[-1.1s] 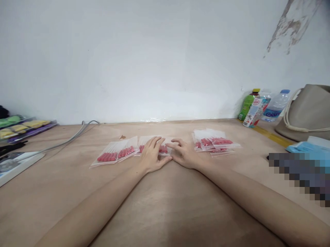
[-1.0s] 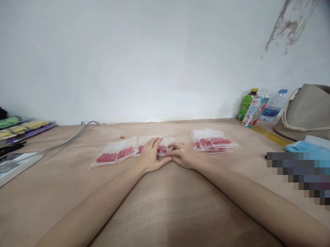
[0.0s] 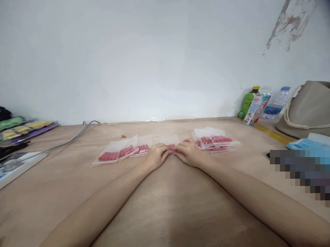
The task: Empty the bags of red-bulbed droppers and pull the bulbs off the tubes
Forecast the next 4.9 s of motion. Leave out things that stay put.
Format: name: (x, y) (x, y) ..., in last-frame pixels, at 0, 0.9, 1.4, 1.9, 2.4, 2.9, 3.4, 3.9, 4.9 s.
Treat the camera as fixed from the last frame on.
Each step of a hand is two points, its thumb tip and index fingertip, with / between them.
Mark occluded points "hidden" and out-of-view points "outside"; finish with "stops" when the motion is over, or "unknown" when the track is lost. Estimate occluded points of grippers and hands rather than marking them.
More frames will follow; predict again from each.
clear zip bag: (166, 143) (165, 143) (165, 143) (165, 145) (168, 145) (171, 150) (169, 151) stops
left hand: (171, 151)/(172, 153) (171, 152)/(170, 153) (169, 150)/(170, 153) (164, 145)/(165, 147) (168, 150)/(167, 143) (171, 156)/(172, 145) (170, 155)/(169, 147) (169, 153)/(170, 146) (166, 155)/(167, 149)
right hand: (174, 152)/(173, 151) (174, 151)/(171, 152) (172, 151)/(172, 153) (173, 154)/(172, 156) (180, 147)/(178, 148) (183, 147)/(180, 147) (179, 154)/(173, 149) (176, 157)/(175, 150) (179, 155)/(174, 148)

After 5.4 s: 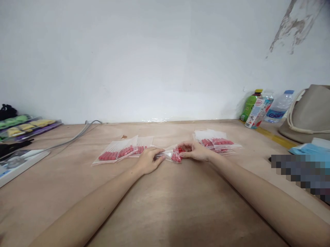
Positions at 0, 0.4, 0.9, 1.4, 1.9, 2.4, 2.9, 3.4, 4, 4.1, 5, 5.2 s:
clear zip bag: (168, 154) (168, 155) (167, 153) (167, 152) (168, 153) (166, 155) (167, 155) (168, 155) (166, 166) (165, 166) (162, 166) (158, 173)
bunch of red-bulbed droppers: (179, 150) (179, 152) (188, 138) (186, 144) (187, 147) stops
bunch of red-bulbed droppers: hidden hidden (176, 155) (176, 155) (176, 155) (175, 159) (177, 156) (194, 134) (179, 143) (180, 144) stops
left hand: (165, 157)/(166, 151) (165, 156)/(166, 152) (164, 155)/(164, 151) (163, 155)/(163, 151) (164, 160)/(169, 151) (164, 156)/(168, 151) (165, 157)/(168, 152) (164, 158)/(169, 151) (169, 164)/(163, 161) (167, 163)/(160, 161) (159, 154)/(158, 153) (158, 157)/(156, 148)
right hand: (179, 156)/(176, 149) (180, 160)/(178, 153) (193, 134)/(192, 133) (186, 152)/(184, 152) (181, 155)/(179, 151) (177, 165)/(173, 159) (180, 158)/(174, 156) (197, 134)/(194, 133) (182, 150)/(176, 146) (181, 151)/(176, 148) (173, 174)/(169, 168) (173, 172)/(170, 168)

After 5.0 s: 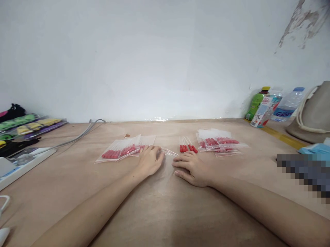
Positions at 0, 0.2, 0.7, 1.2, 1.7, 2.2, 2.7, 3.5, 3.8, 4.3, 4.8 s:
clear zip bag: (166, 165) (162, 172) (120, 148) stops
clear zip bag: (146, 141) (146, 141) (146, 141) (147, 144) (162, 144) (161, 146) (163, 148) (166, 163) stops
left hand: (163, 152)/(161, 152) (161, 156)/(159, 147) (120, 138)/(114, 132) (144, 151)/(147, 152) (165, 151)/(166, 154) (166, 151)/(167, 155) (160, 146)/(161, 149) (163, 168)/(163, 162) (163, 172)/(165, 160) (163, 171)/(163, 161) (163, 170)/(167, 155)
right hand: (177, 173)/(172, 167) (177, 171)/(174, 167) (177, 166)/(176, 164) (179, 166)/(178, 164) (179, 156)/(176, 158) (170, 150)/(171, 153) (171, 159)/(169, 163) (176, 162)/(173, 157) (175, 164)/(176, 162) (175, 165)/(171, 158) (173, 164)/(171, 160)

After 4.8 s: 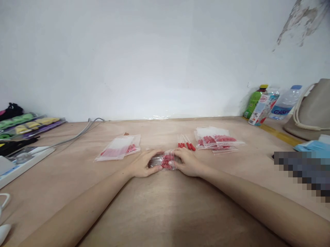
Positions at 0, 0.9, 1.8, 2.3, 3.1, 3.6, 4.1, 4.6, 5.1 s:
clear zip bag: (163, 161) (164, 161) (166, 159) (167, 166) (164, 167) (164, 167) (164, 167) (164, 168) (162, 166)
bunch of red-bulbed droppers: hidden (173, 157) (183, 145) (173, 142) (168, 144) (175, 144) stops
left hand: (161, 168)/(165, 153) (162, 168)/(166, 152) (162, 167)/(165, 152) (162, 174)/(170, 159) (168, 151)/(170, 140) (172, 144)/(169, 140) (172, 146)/(170, 142) (161, 166)/(168, 159) (164, 172)/(169, 159)
right hand: (171, 162)/(169, 158) (173, 162)/(173, 160) (187, 140)/(189, 139) (175, 144)/(170, 145) (181, 144)/(179, 144) (187, 150)/(185, 150) (186, 151)/(185, 152) (181, 162)/(179, 162) (173, 171)/(168, 171)

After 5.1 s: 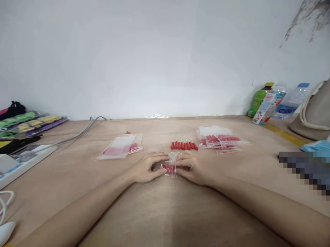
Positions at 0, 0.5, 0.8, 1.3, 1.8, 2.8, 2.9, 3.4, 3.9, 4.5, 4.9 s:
clear zip bag: (164, 165) (164, 163) (165, 164) (166, 164) (165, 163) (160, 163) (160, 165) (157, 169) (150, 157) (131, 151) (118, 147)
clear zip bag: (135, 143) (135, 143) (135, 143) (135, 143) (135, 143) (135, 143) (135, 143) (135, 143) (135, 143) (135, 143) (144, 142)
bunch of red-bulbed droppers: (166, 167) (166, 167) (169, 165) (173, 163) (181, 162) (189, 141) stops
left hand: (166, 171)/(171, 158) (167, 169)/(172, 156) (167, 174)/(172, 156) (167, 175)/(172, 156) (167, 175)/(170, 155) (164, 170)/(173, 164) (165, 173)/(175, 164) (159, 157)/(157, 155) (147, 148)/(147, 144) (134, 147)/(134, 143) (147, 149)/(150, 150)
right hand: (175, 170)/(170, 170) (173, 170)/(173, 168) (172, 171)/(174, 168) (176, 168)/(176, 165) (183, 165)/(181, 161) (190, 142)/(182, 142) (188, 145)/(181, 144) (175, 167)/(171, 160) (175, 167)/(173, 164) (175, 166)/(174, 164) (175, 164)/(174, 164)

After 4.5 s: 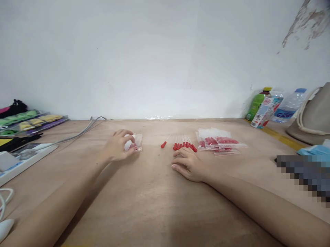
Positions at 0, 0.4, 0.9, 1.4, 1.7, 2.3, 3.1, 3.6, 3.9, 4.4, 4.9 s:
clear zip bag: (130, 151) (118, 147) stops
clear zip bag: (135, 143) (144, 142) (160, 148) (159, 148) (158, 149) (156, 150) (157, 165) stops
left hand: (134, 147)/(133, 143) (147, 149)/(150, 151) (158, 157)/(159, 156) (159, 158)/(159, 161) (161, 159)/(159, 162) (161, 157)/(162, 160) (157, 172)/(164, 157) (158, 169)/(162, 155) stops
right hand: (174, 167)/(173, 165) (173, 165)/(173, 165) (175, 164)/(173, 159) (168, 157)/(165, 160) (167, 157)/(167, 160) (164, 157)/(165, 159) (169, 160)/(168, 160) (165, 176)/(165, 156) (164, 168)/(161, 157) (168, 162)/(161, 161) (169, 162)/(161, 159)

